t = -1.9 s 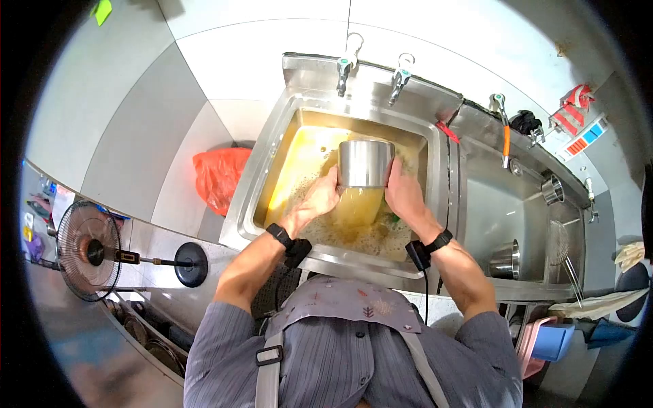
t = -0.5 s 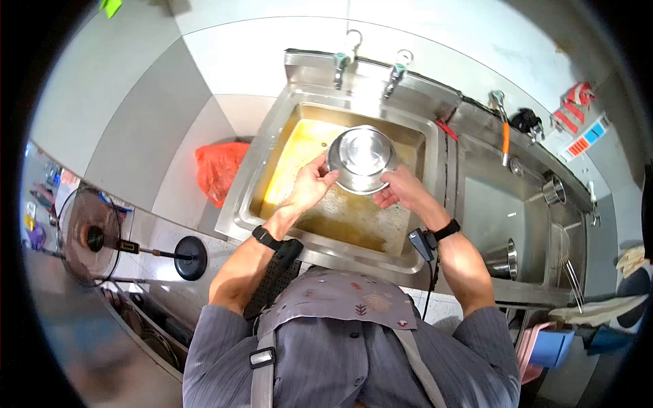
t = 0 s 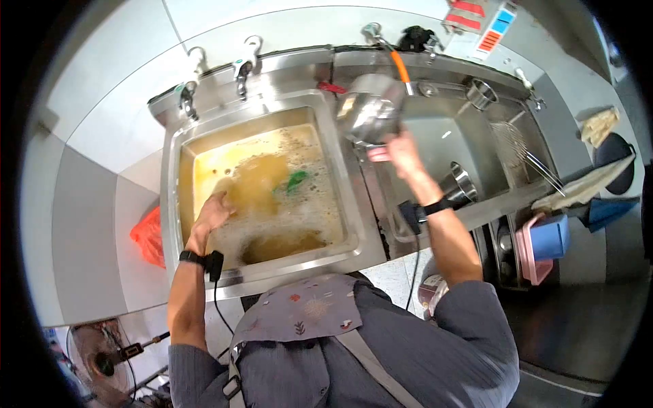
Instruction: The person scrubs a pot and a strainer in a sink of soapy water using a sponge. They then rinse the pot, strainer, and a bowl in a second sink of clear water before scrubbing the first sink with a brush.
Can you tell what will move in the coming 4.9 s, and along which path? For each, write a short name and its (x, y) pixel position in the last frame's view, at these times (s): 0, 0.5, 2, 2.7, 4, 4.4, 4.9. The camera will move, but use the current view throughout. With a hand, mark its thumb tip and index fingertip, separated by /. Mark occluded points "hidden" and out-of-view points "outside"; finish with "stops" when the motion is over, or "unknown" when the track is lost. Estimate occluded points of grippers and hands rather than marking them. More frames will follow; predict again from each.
small steel pot: (369, 112) (413, 141) (395, 123) stops
dark scrubbing cloth: hidden hidden (267, 241) (249, 212) (241, 237) stops
green scouring pad: (296, 181) (296, 181) (296, 181) (296, 181) (296, 181) (296, 181) (273, 187)
left hand: (236, 205)/(227, 190) (264, 230)/(259, 227) (263, 249)/(256, 250) (251, 192)/(265, 198) (213, 231)/(211, 231) (228, 227)/(225, 228) (264, 235)/(259, 233)
right hand: (385, 133)/(389, 120) (419, 152)/(435, 146) (267, 244)/(278, 231) (257, 190)/(269, 201) (220, 232)/(224, 229) (242, 172)/(244, 167) (299, 199)/(303, 197)

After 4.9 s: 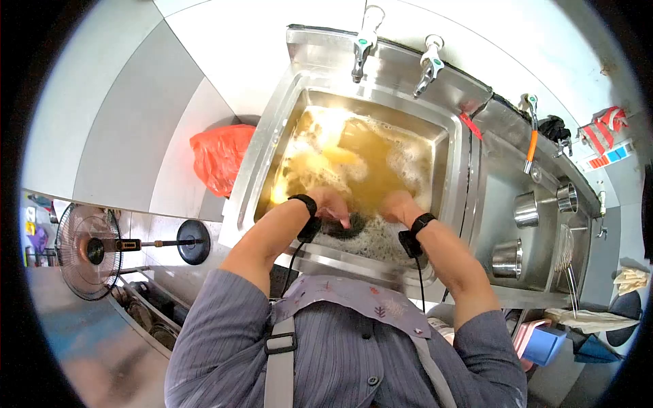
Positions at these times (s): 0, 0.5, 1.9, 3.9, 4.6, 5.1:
flat brush with wooden handle: (380, 177) (389, 171) (364, 179) (363, 184) (368, 184) (363, 181)
left hand: (348, 222)/(338, 214) (349, 176)/(341, 177) (360, 163)/(358, 165) (367, 168)/(369, 172) (368, 168)/(368, 169) (371, 165)/(371, 167)
right hand: (395, 207)/(399, 206) (400, 179)/(409, 180) (377, 188)/(381, 190) (370, 188)/(376, 186) (369, 190)/(375, 193) (369, 188)/(374, 188)

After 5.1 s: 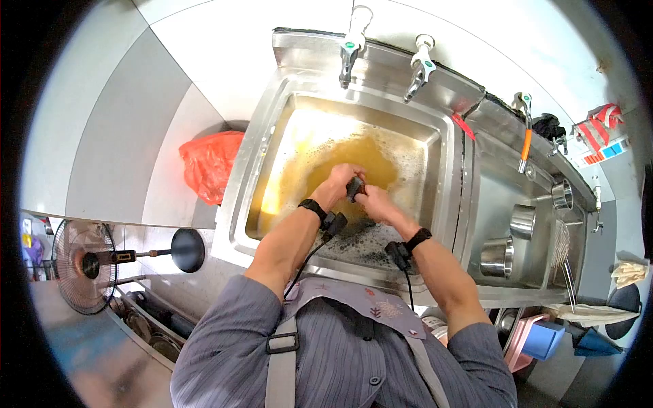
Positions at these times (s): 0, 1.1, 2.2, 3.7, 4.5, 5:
left hand: (362, 169)/(362, 172) (351, 184)/(353, 175) (363, 171)/(362, 168) (340, 153)/(348, 153) (338, 184)/(344, 179) (350, 184)/(351, 184)
right hand: (360, 194)/(366, 194) (372, 190)/(370, 172) (375, 163)/(372, 170) (351, 181)/(357, 167) (360, 192)/(356, 177) (363, 192)/(361, 192)

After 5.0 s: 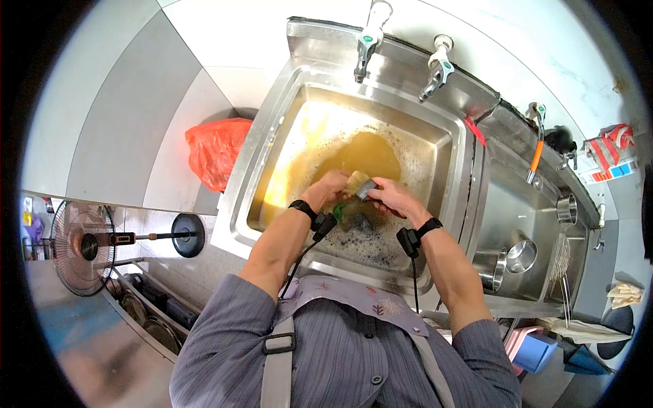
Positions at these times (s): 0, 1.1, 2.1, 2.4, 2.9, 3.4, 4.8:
left hand: (356, 181)/(357, 180) (356, 166)/(359, 174) (359, 183)/(357, 180) (369, 166)/(369, 172) (363, 163)/(363, 168) (365, 164)/(370, 169) (369, 168)/(372, 174)

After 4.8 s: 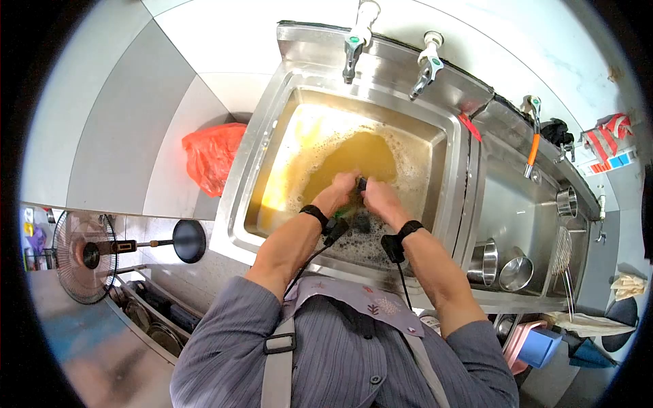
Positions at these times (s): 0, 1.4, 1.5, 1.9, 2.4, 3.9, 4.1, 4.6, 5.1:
flat brush with wooden handle: (362, 185) (353, 184) (355, 183) (358, 182) (354, 180) (431, 248) (460, 258) (539, 229) (536, 236)
left hand: (365, 169)/(367, 174) (358, 161)/(361, 162) (358, 161)/(362, 162) (354, 167)/(353, 166) (341, 169)/(342, 170) (336, 199)/(332, 189) (360, 197)/(361, 176) (493, 235)/(496, 220) (480, 235)/(475, 235)
right hand: (368, 187)/(373, 186) (355, 182)/(360, 192) (356, 182)/(360, 191) (370, 179)/(373, 174) (369, 173)/(365, 170) (437, 211)/(425, 194) (449, 215)/(440, 196) (519, 220)/(516, 208) (512, 220)/(508, 212)

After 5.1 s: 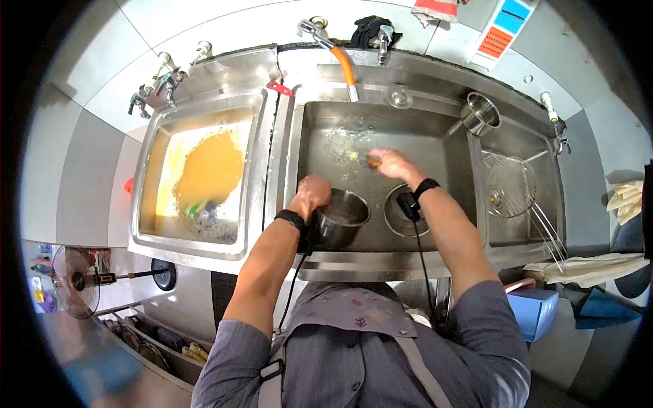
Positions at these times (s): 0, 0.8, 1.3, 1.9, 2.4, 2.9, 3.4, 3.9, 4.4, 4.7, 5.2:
small steel pot: (406, 212) (412, 216) (411, 170) (415, 165) (418, 194) (414, 189) (409, 186) (397, 191) (398, 186) (389, 179) (401, 215)
wide-rimmed steel pot: (340, 217) (347, 186) (361, 192) (375, 175) (381, 140) stops
flat brush with wooden handle: (366, 160) (457, 157) (457, 157) (457, 157) (457, 157) (457, 157) (457, 157) (457, 157) (457, 157) (457, 157) hidden
left hand: (323, 188)/(321, 191) (321, 172)/(319, 165) (326, 182)/(322, 171) (336, 181)/(336, 186) (346, 168)/(346, 172) (385, 192)/(379, 185) (389, 206)/(389, 205) (389, 199)/(382, 196) (385, 167)/(384, 174) (374, 167)/(377, 174) (403, 207)/(400, 205)
right hand: (381, 160)/(375, 154) (427, 196)/(427, 193) (429, 167)/(430, 149) (427, 173)/(427, 175) (420, 172)/(420, 166) (432, 177)/(432, 179) (402, 183)/(396, 173) (405, 208)/(409, 198) (420, 164)/(422, 167) (394, 179)/(405, 154) (390, 152)/(397, 152)

